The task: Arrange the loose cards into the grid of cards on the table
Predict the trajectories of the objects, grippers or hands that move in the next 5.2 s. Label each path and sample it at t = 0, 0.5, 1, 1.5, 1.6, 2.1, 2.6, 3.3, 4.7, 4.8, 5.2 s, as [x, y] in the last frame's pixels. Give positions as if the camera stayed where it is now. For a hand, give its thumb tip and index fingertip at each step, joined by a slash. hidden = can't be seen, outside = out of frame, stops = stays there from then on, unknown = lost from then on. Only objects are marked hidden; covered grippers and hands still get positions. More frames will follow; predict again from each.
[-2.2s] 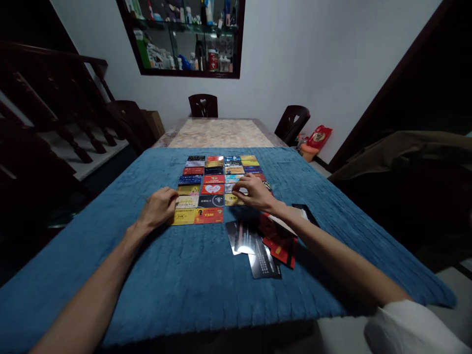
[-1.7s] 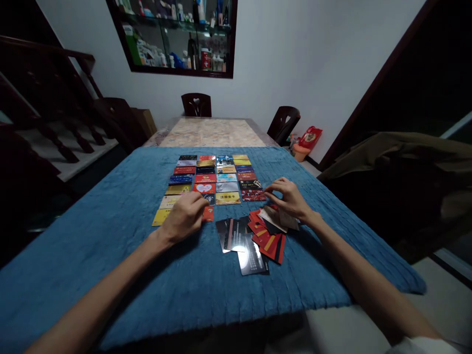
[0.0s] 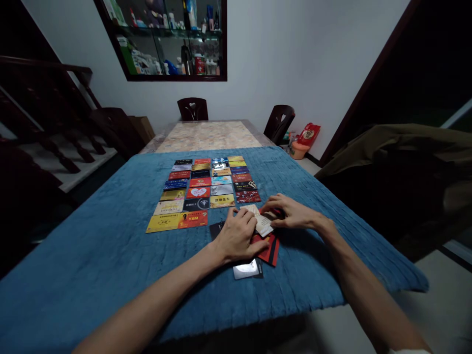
black card with gold pattern and pale back: [263, 225] [263, 224] [260, 218] [258, 213] [259, 211] [259, 216] [256, 210] [248, 201] [249, 176] [248, 177] [247, 181]
left hand: [270, 245]/[257, 230] [265, 236]/[258, 233] [251, 216]/[250, 222] [244, 215]/[251, 215] [244, 215]/[252, 215] [244, 219]/[251, 218] [243, 216]/[251, 212] [233, 206]/[241, 197] [235, 185]/[242, 174] [235, 184]/[241, 177] [235, 188]/[241, 183]
right hand: [272, 224]/[260, 216] [265, 224]/[261, 218] [266, 204]/[264, 210] [269, 214]/[263, 212] [270, 213]/[263, 213] [271, 217]/[267, 219] [265, 213]/[260, 210] [261, 206]/[255, 193] [258, 183]/[253, 169] [257, 183]/[252, 171] [254, 186]/[251, 180]

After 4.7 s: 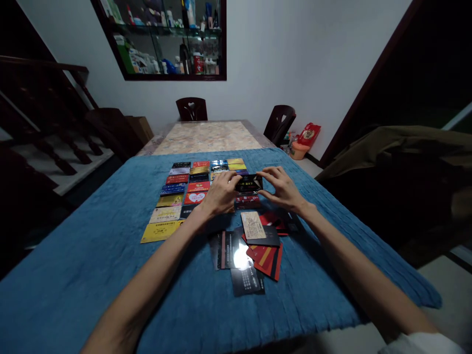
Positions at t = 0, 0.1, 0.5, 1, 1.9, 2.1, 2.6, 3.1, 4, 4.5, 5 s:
glossy black card with QR code: [292, 225] [292, 225] [292, 225] [292, 225] [292, 225] [292, 225] [292, 225] [292, 225] [293, 221] [297, 220] [300, 215]
left hand: [234, 191]/[243, 179] [235, 190]/[242, 182] [235, 193]/[241, 188] [236, 195]/[241, 191] [239, 196]/[242, 194] [239, 195]/[241, 194] [247, 198]/[251, 195] [268, 214]/[266, 212] [280, 227]/[277, 225] [282, 229]/[277, 226] [291, 233]/[290, 218]
right hand: [259, 189]/[253, 174] [257, 188]/[253, 176] [254, 191]/[252, 184] [254, 194]/[250, 189] [255, 192]/[251, 190] [255, 192]/[251, 191] [257, 190]/[254, 189] [270, 191]/[267, 191] [283, 215]/[280, 207] [289, 209]/[294, 213] [292, 199]/[286, 197]

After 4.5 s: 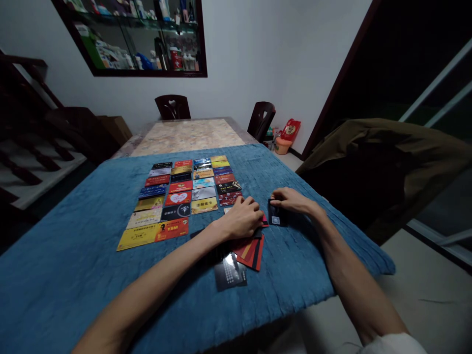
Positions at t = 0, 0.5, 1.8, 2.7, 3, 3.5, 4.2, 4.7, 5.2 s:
glossy black card with QR code: [275, 212] [275, 207] [257, 193] [254, 198] [252, 195] [251, 193] [246, 190] [221, 192] [194, 184]
left hand: [263, 223]/[259, 220] [271, 225]/[270, 211] [242, 194]/[246, 195] [242, 199]/[252, 192] [240, 197]/[249, 191] [237, 194]/[246, 187] [235, 196]/[241, 182] [213, 200]/[220, 188] [185, 192]/[189, 183]
right hand: [270, 202]/[275, 206] [272, 193]/[267, 191] [266, 194]/[265, 195] [264, 198]/[262, 195] [262, 199]/[257, 188] [260, 200]/[257, 187] [255, 197]/[251, 180] [230, 199]/[225, 182] [202, 190]/[197, 178]

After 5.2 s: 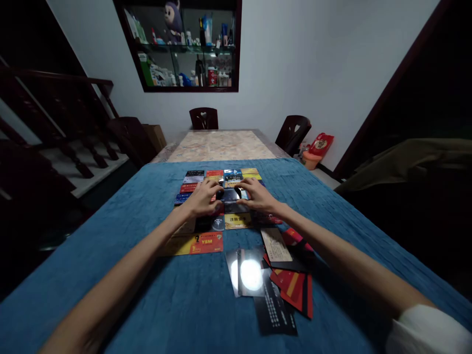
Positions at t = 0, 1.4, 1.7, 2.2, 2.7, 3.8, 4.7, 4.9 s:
glossy black card with QR code: [231, 195] [215, 187] stops
left hand: [219, 201]/[224, 193] [208, 192]/[209, 192] [207, 191]/[209, 192] [211, 198]/[212, 199] [212, 202]/[215, 203] [217, 195]/[223, 194] [269, 257]/[280, 250] [267, 258]/[280, 251]
right hand: [236, 202]/[232, 188] [221, 191]/[221, 187] [220, 191]/[220, 187] [215, 203]/[219, 198] [222, 201]/[220, 199] [234, 191]/[230, 193] [274, 235]/[271, 232] [275, 238]/[271, 237]

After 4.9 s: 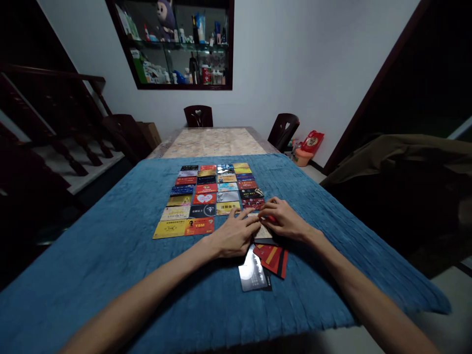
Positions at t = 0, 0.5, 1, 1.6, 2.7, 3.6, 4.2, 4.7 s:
beige card with printed text: [263, 231] [265, 237] [267, 240] [271, 238] [261, 223] [255, 212] [246, 213] [214, 211]
left hand: [252, 237]/[263, 231] [258, 241]/[261, 239] [260, 243]/[266, 237] [263, 240]/[261, 239] [247, 226]/[259, 217] [238, 214]/[252, 205] [231, 214]/[243, 206] [206, 221]/[215, 201]
right hand: [260, 221]/[257, 221] [257, 223]/[256, 227] [265, 229]/[265, 229] [269, 248]/[267, 237] [274, 228]/[267, 224] [267, 220]/[257, 203] [257, 216]/[252, 203] [229, 216]/[224, 205]

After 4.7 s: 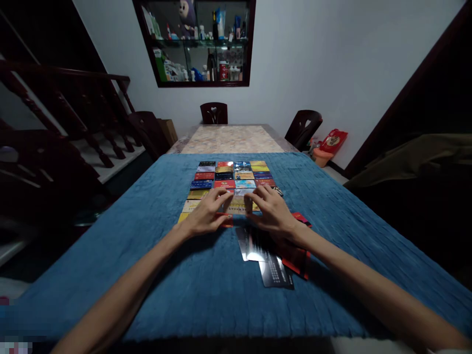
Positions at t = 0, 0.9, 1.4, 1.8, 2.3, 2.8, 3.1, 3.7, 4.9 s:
beige card with printed text: [236, 205] [196, 204] [193, 206] [194, 207] [194, 207] [197, 206] stops
left hand: [226, 214]/[236, 195] [191, 209]/[195, 198] [188, 213]/[194, 202] [188, 213]/[191, 207] [187, 211]/[190, 208] [189, 208]/[190, 207] [192, 202]/[192, 203] [245, 225]/[250, 224] [303, 257]/[291, 242]
right hand: [249, 211]/[244, 200] [206, 212]/[208, 203] [203, 216]/[206, 205] [204, 216]/[207, 207] [204, 214]/[207, 208] [209, 209]/[207, 201] [232, 202]/[229, 199] [275, 212]/[269, 213] [282, 220]/[280, 222]

